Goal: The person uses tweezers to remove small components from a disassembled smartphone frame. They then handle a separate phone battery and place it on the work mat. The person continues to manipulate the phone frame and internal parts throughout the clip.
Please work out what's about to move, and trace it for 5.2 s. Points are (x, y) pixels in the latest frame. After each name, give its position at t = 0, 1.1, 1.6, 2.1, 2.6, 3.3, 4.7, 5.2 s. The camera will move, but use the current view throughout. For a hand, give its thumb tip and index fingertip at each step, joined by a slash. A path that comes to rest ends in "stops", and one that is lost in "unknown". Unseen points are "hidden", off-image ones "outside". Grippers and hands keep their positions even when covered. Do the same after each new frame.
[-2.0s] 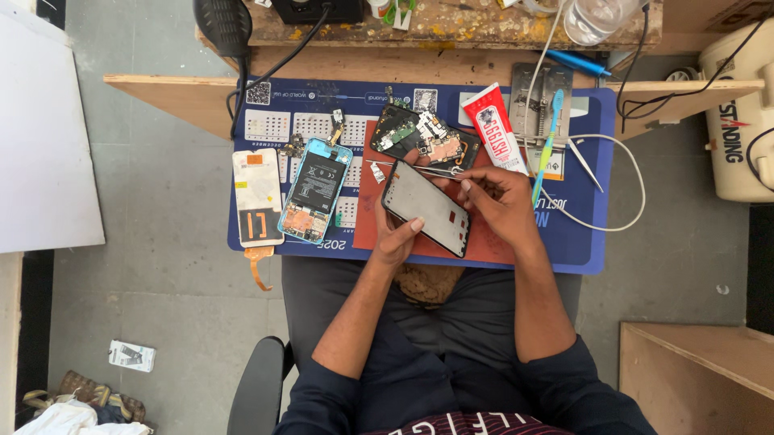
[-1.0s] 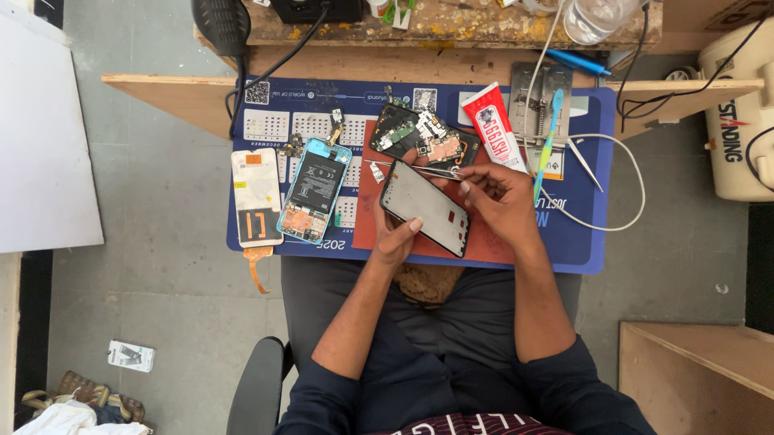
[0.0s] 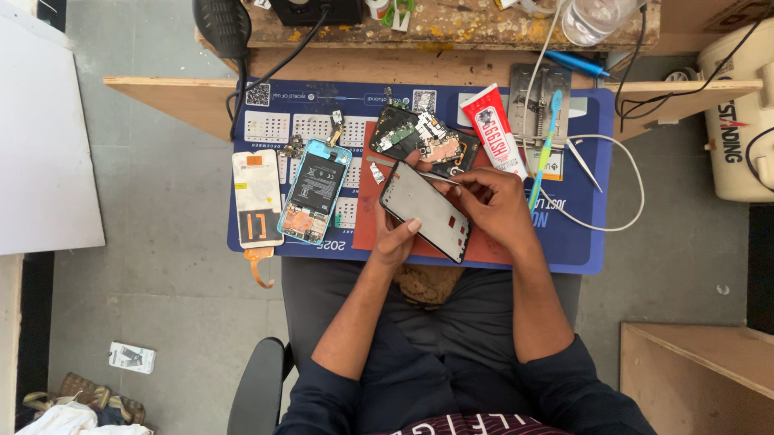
long metal tweezers: (422, 173) (422, 173) (423, 174) (445, 176) (517, 194) (495, 192) (428, 184) (424, 192)
left hand: (418, 224)/(414, 162) (416, 223)/(415, 162) (421, 224)/(419, 159) (424, 230)/(425, 161) (418, 205)/(412, 160) stops
right hand: (457, 189)/(453, 177) (459, 189)/(459, 181) (466, 196)/(448, 162) (465, 189)/(453, 181) (469, 182)/(474, 176) (461, 181)/(457, 169) (456, 196)/(453, 205) (455, 203)/(452, 210)

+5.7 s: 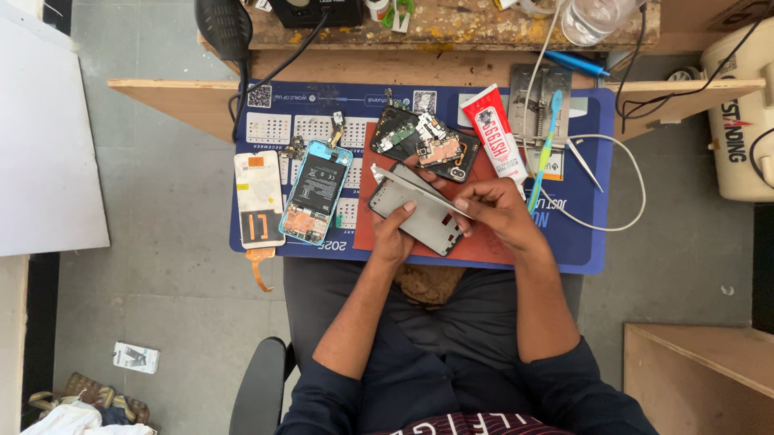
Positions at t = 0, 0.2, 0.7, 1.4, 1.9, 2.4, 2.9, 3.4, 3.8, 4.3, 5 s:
left hand: (415, 205)/(412, 165) (414, 205)/(411, 165) (414, 205)/(414, 163) (413, 206)/(412, 167) (413, 205)/(412, 170) (401, 210)/(415, 167) stops
right hand: (459, 202)/(454, 209) (458, 203)/(453, 210) (459, 203)/(457, 211) (461, 194)/(458, 198) (465, 190)/(462, 195) (470, 175)/(466, 176) (462, 187)/(458, 181) (482, 174)/(485, 156) (480, 177)/(479, 168) (493, 176)/(486, 163) (502, 183)/(493, 153)

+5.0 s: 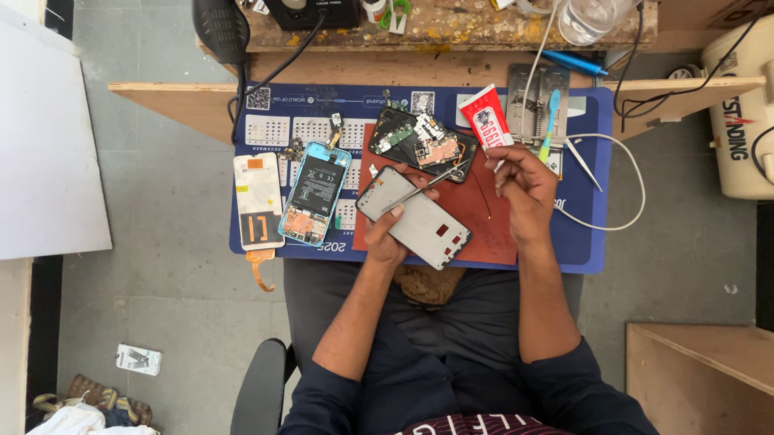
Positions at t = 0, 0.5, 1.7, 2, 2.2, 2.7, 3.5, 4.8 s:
long metal tweezers: (426, 186) (426, 186) (448, 172) (436, 180) (436, 177) (541, 173) stops
right hand: (501, 183)/(491, 153) (495, 179)/(488, 159) (465, 178)/(464, 167) (454, 190)/(460, 174) (459, 184)/(459, 170) (504, 173)/(493, 170) (503, 173)/(493, 173) (503, 174)/(490, 175)

